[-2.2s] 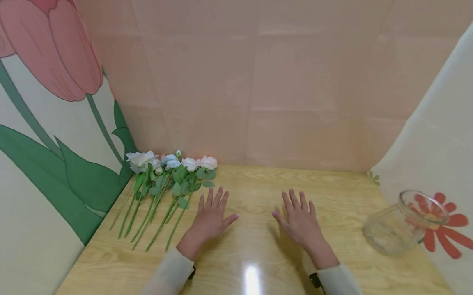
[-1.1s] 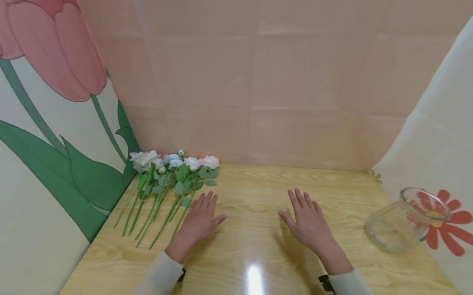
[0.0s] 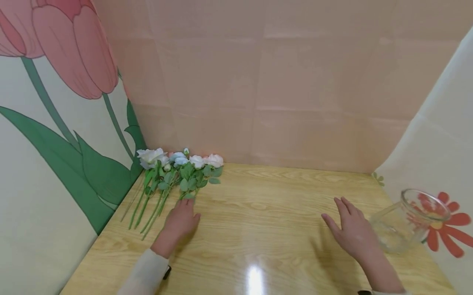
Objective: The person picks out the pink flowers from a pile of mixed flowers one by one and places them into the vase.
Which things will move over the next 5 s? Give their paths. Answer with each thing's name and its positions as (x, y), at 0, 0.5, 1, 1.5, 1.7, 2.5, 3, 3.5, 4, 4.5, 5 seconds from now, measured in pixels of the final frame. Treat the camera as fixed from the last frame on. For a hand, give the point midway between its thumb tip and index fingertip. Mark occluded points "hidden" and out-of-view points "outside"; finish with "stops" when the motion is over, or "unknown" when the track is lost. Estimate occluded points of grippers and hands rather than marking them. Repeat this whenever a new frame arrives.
clear glass vase: (406, 223) (406, 223) (406, 223) (406, 223) (402, 221) (402, 220) (401, 220) (396, 220) (390, 218) (382, 218) (377, 219)
right hand: (341, 206) (372, 213) (403, 220) (426, 227) (429, 226) (421, 205) (422, 205) (417, 204) (409, 208) (398, 211) (395, 209)

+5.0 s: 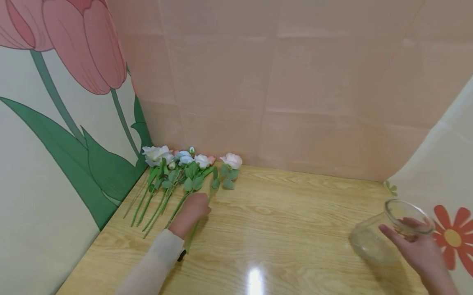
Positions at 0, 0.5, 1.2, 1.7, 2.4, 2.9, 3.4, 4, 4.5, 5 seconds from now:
clear glass vase: (389, 233) (384, 234) (376, 234) (368, 235) (358, 236) (354, 237) (352, 237) (346, 237) (341, 237) (340, 237)
pale pink rose: (219, 181) (223, 183) (227, 186) (229, 187) (228, 191) stops
left hand: (218, 210) (221, 211) (226, 213) (229, 214) (225, 213) (208, 206) (198, 200) (193, 204) stops
right hand: (408, 223) (402, 224) (393, 225) (382, 227) (372, 226) (368, 228) (366, 228) (358, 229) (354, 228) (353, 228)

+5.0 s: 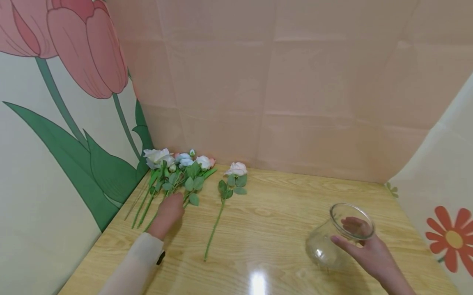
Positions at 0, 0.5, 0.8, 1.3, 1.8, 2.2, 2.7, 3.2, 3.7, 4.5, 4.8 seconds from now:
clear glass vase: (338, 238) (337, 238) (336, 239) (331, 240) (328, 242) (324, 243) (319, 244) (313, 245) (308, 247) (295, 250) (287, 254)
white rose: (193, 184) (193, 184) (195, 183) (198, 182) (205, 183) (211, 183) (216, 184) (220, 185) (221, 186) stops
left hand: (193, 205) (193, 205) (194, 204) (198, 203) (205, 202) (211, 204) (216, 206) (219, 207) (223, 209) (227, 210) (228, 210)
right hand: (351, 229) (349, 229) (348, 229) (344, 231) (341, 232) (337, 234) (333, 235) (326, 237) (320, 239) (305, 240) (298, 242)

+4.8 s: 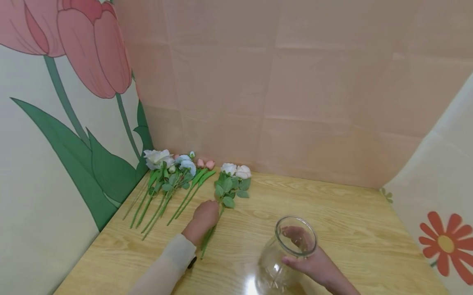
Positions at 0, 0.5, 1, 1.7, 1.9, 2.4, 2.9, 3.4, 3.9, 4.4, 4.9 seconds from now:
pink tulip: (200, 182) (200, 182) (200, 182) (200, 182) (200, 182) (200, 182) (200, 182) (200, 181) (202, 180) (205, 176) (205, 172)
left hand: (227, 212) (227, 211) (215, 204) (208, 197) (208, 197) (208, 197) (207, 196) (209, 195) (210, 194) stops

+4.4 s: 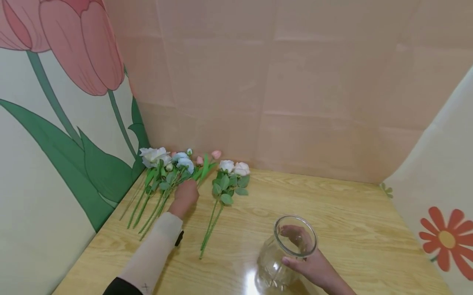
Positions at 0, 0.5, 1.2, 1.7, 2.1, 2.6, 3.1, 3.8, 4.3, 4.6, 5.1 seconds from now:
pink tulip: (203, 175) (203, 171) (204, 169) (208, 166) (213, 165) (220, 162) (228, 161) (239, 162) (248, 160) (254, 161) (264, 158)
left hand: (207, 191) (208, 189) (209, 187) (213, 187) (221, 184) (228, 184) (236, 183) (247, 184) (257, 184) (264, 185) (273, 185)

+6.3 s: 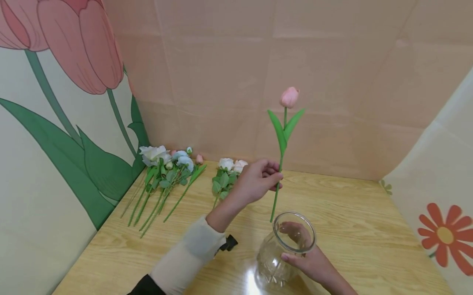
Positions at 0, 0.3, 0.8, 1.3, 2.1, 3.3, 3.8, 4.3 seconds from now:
pink tulip: (283, 146) (289, 147) (295, 153) (297, 160) (299, 168) (298, 177) (300, 180) (300, 182)
left hand: (294, 173) (300, 175) (305, 180) (306, 185) (306, 194) (304, 202) (304, 205) (305, 208)

